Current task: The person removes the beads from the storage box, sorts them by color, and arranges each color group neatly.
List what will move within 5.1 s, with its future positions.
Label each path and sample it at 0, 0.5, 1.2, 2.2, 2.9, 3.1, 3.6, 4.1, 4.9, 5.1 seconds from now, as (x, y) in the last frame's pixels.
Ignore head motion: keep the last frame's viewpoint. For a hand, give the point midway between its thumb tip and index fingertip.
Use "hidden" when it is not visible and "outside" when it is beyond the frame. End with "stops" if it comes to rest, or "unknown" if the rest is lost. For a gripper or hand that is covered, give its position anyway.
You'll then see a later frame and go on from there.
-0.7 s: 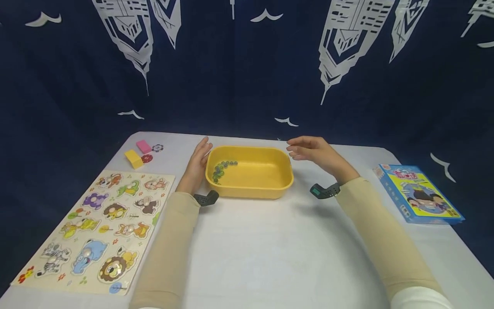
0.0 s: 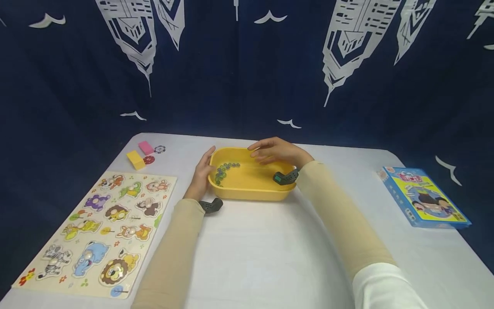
blue glass bead: (238, 165) (238, 165) (239, 166) (288, 145) (299, 170) (299, 172) stops
right hand: (258, 153) (247, 164) (245, 170) (292, 147) (306, 172) (306, 173) (309, 173) (310, 162) (257, 160) (251, 163)

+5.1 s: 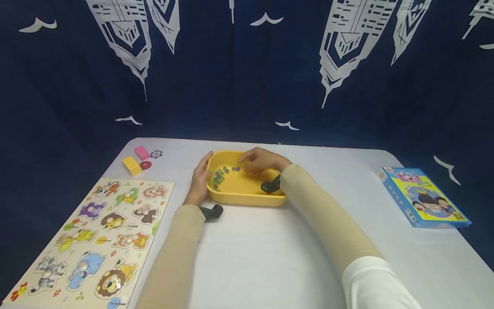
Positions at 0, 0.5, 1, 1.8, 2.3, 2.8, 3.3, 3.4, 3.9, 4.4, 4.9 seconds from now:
blue glass bead: (238, 169) (240, 169) (242, 170) (282, 151) (309, 159) (307, 173) stops
right hand: (249, 166) (248, 174) (250, 171) (287, 152) (315, 160) (314, 174) (312, 173) (313, 170) (283, 150) (251, 163) (241, 172)

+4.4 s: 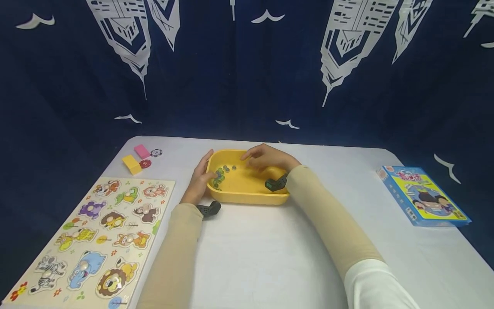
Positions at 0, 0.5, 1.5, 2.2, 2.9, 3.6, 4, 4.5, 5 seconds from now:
blue glass bead: (234, 167) (234, 167) (253, 157) (313, 151) (311, 173) stops
right hand: (251, 162) (242, 170) (259, 160) (317, 154) (318, 173) (308, 157) (269, 153) (240, 162) (236, 172)

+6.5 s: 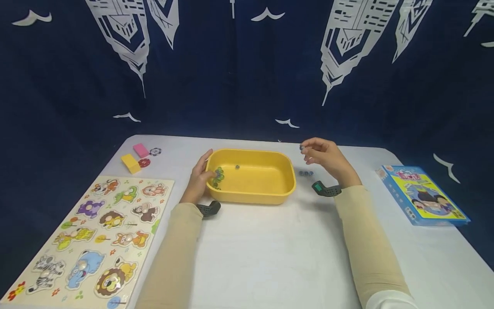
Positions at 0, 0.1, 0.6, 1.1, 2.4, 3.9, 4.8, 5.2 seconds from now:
blue glass bead: (302, 147) (309, 150) (318, 168) (316, 172) stops
green glass bead: hidden hidden hidden hidden hidden (223, 172) (296, 159) (305, 178)
right hand: (306, 150) (313, 152) (325, 171) (323, 173) (237, 167) (231, 172) (301, 162) (310, 180)

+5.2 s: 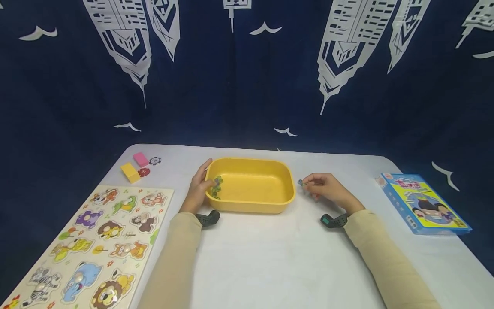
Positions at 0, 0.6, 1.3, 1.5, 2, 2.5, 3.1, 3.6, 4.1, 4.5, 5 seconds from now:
green glass bead: hidden hidden hidden hidden hidden (222, 179) (227, 175) (253, 167) (295, 175) (311, 187) (309, 194)
right hand: (309, 187) (307, 194) (281, 164) (261, 165) (233, 178) (230, 184) (234, 179) (258, 168) (301, 177) (316, 188) (315, 196)

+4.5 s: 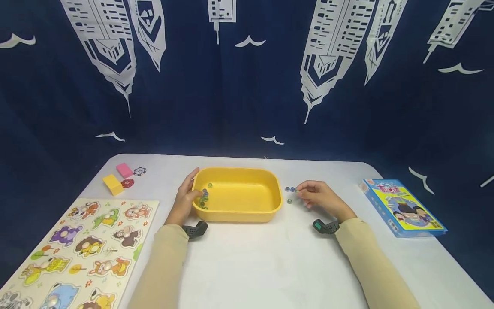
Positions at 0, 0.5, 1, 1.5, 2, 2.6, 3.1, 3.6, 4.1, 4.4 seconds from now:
green glass bead: (210, 185) (210, 185) (210, 185) (210, 185) (210, 185) (211, 185) (215, 184) (240, 173) (288, 177) (300, 186)
right hand: (303, 194) (301, 201) (302, 189) (267, 163) (228, 172) (218, 188) (222, 187) (246, 174) (293, 179) (306, 187)

